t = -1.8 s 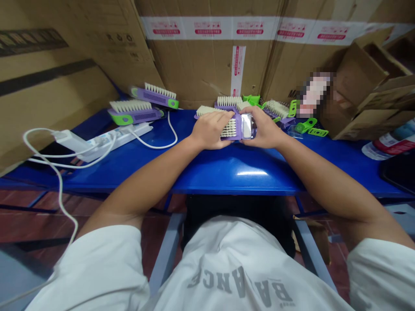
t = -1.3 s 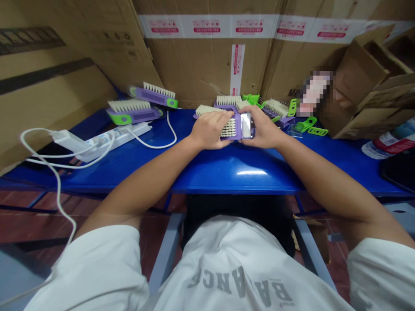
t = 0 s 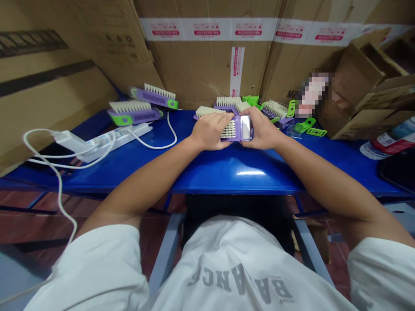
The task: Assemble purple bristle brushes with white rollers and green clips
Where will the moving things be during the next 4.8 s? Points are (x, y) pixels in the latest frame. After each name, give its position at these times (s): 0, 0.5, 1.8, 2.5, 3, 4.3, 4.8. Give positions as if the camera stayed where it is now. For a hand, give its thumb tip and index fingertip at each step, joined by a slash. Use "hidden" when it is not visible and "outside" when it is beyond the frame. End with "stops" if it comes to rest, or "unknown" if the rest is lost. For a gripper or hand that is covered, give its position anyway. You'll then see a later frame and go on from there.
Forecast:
purple bristle brush with white roller and green clip: (228, 130) (228, 130) (229, 131) (229, 132) (227, 129) (229, 138) (228, 137)
left hand: (230, 140)/(234, 116) (230, 140)/(234, 116) (231, 141)/(234, 117) (230, 142)/(235, 118) (229, 141)/(232, 116) (235, 145)/(235, 130) (235, 146)/(233, 130)
right hand: (236, 148)/(235, 117) (235, 148)/(234, 117) (235, 147)/(236, 118) (235, 149)/(235, 120) (234, 151)/(229, 116) (233, 153)/(237, 128) (232, 152)/(236, 129)

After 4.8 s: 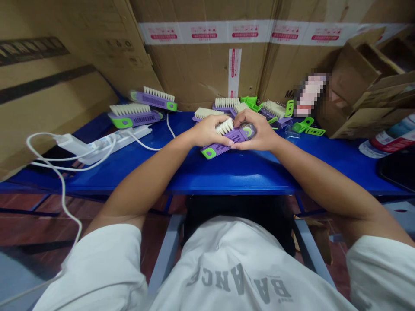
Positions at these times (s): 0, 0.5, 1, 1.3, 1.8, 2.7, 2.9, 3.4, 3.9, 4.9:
purple bristle brush with white roller and green clip: (227, 138) (227, 138) (225, 138) (223, 139) (224, 141) (229, 133) (229, 133) (229, 133) (228, 133) (226, 129)
left hand: (233, 146)/(232, 130) (233, 147)/(233, 131) (233, 142)/(232, 130) (231, 136)/(231, 135) (231, 132)/(234, 135) (239, 139)/(236, 120) (239, 138)/(236, 121) (239, 138)/(236, 121) (236, 139)/(234, 121) (231, 129)/(229, 121)
right hand: (230, 152)/(234, 129) (230, 152)/(233, 129) (240, 138)/(233, 119) (248, 112)/(231, 119) (238, 120)/(234, 123) (249, 106)/(233, 115) (249, 104)/(235, 117) (249, 104)/(237, 119) (247, 106)/(235, 119) (241, 128)/(232, 125)

